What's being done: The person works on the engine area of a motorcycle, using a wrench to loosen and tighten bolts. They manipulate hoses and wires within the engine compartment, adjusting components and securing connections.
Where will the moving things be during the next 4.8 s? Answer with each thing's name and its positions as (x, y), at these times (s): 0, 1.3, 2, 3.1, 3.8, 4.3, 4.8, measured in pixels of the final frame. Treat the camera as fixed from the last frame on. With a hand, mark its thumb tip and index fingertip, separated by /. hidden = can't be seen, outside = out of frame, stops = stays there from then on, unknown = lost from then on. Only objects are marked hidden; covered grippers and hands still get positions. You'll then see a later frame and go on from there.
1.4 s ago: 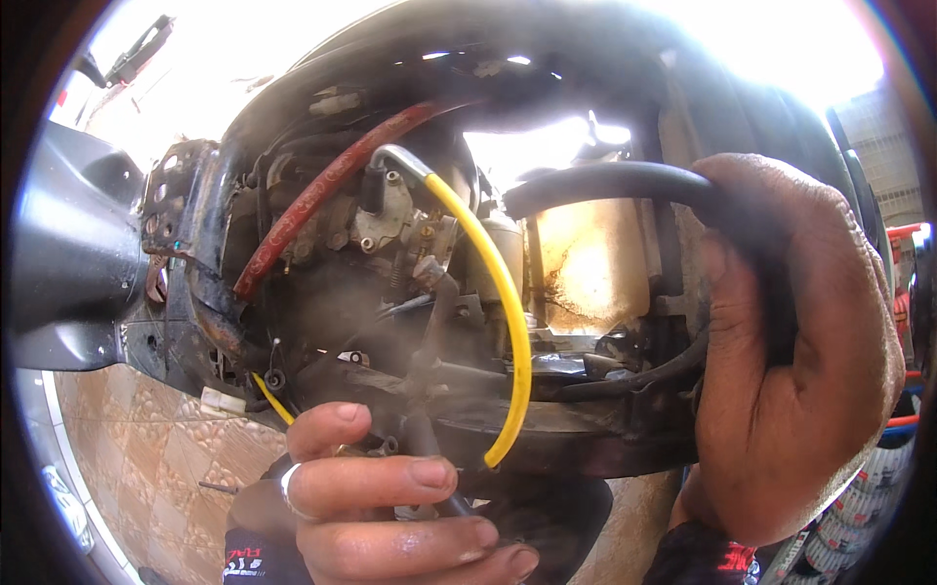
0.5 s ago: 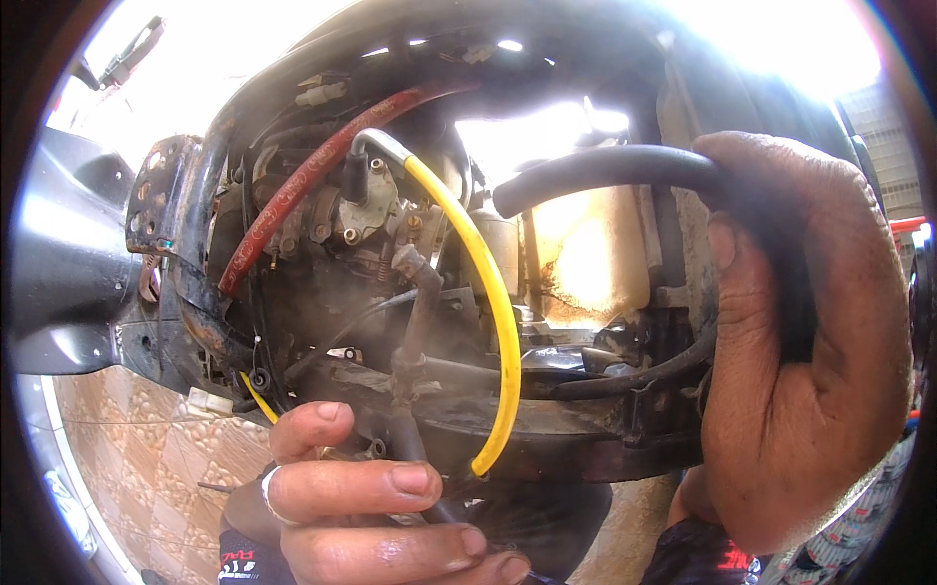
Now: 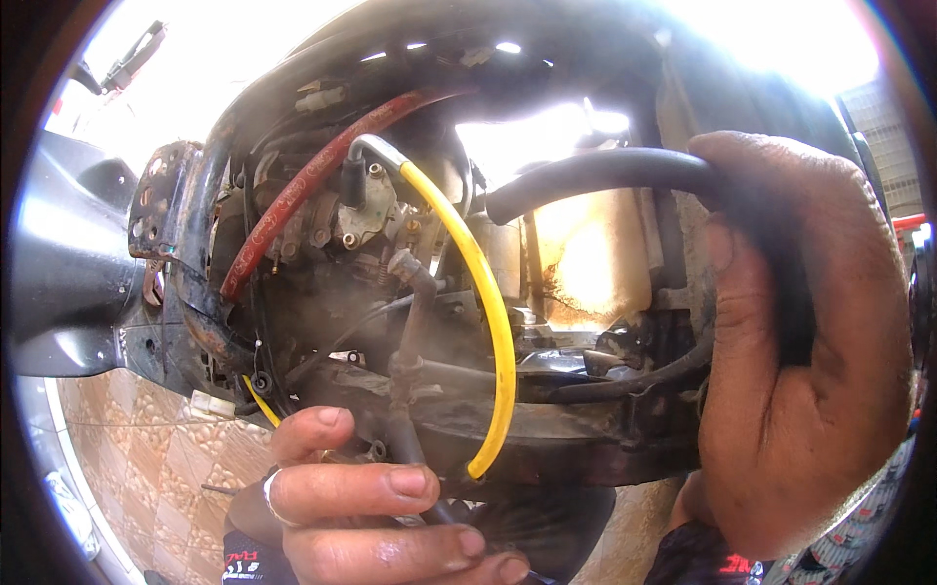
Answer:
black rubber hose: (720, 187) (640, 148) (587, 271) (566, 291) (569, 294) (567, 295) (565, 288)
thin metal screwdriver shaft: (447, 518) (477, 546) (489, 554) stops
left hand: (469, 530)/(487, 562) (448, 532)/(462, 558) (458, 545)/(470, 559) (423, 548)/(450, 556) (442, 560)/(461, 556) (436, 535)/(461, 554) (476, 554)/(500, 562)
right hand: (758, 266)/(757, 192) (665, 264)/(645, 201) (637, 264)/(616, 207) (644, 289)/(626, 236) (637, 293)/(622, 243) (629, 301)/(617, 250) (625, 302)/(613, 243)

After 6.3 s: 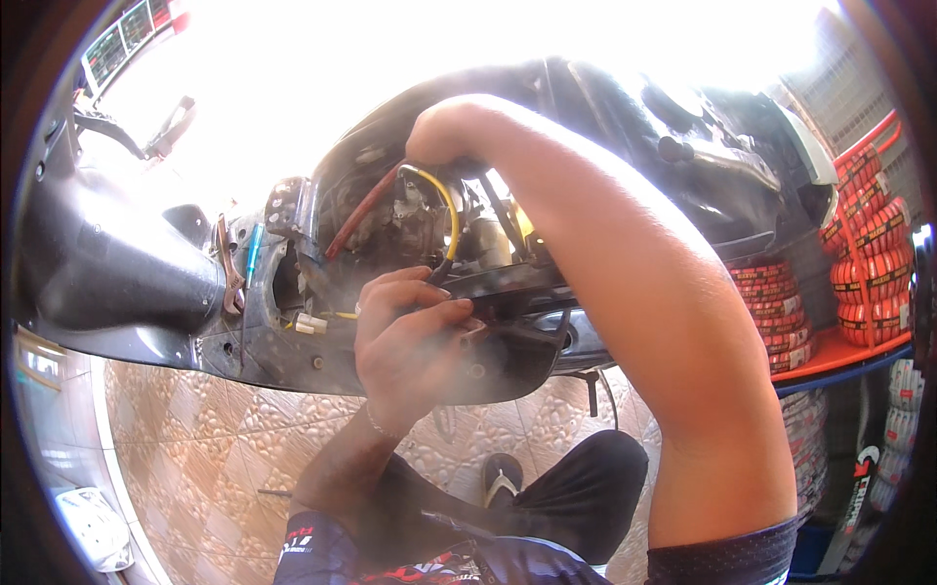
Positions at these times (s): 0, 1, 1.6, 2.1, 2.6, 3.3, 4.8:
black rubber hose: (492, 197) hidden (471, 198) (456, 164) (451, 163) (452, 176) (511, 242)
thin metal screwdriver shaft: (466, 325) (461, 328) (454, 329) (439, 318) (435, 314) (404, 339) (428, 314)
left hand: (468, 327)/(460, 306) (463, 328)/(454, 304) (465, 329)/(456, 303) (463, 318)/(452, 295) (461, 312)/(451, 291) (452, 306)/(446, 289) (476, 315)/(441, 280)

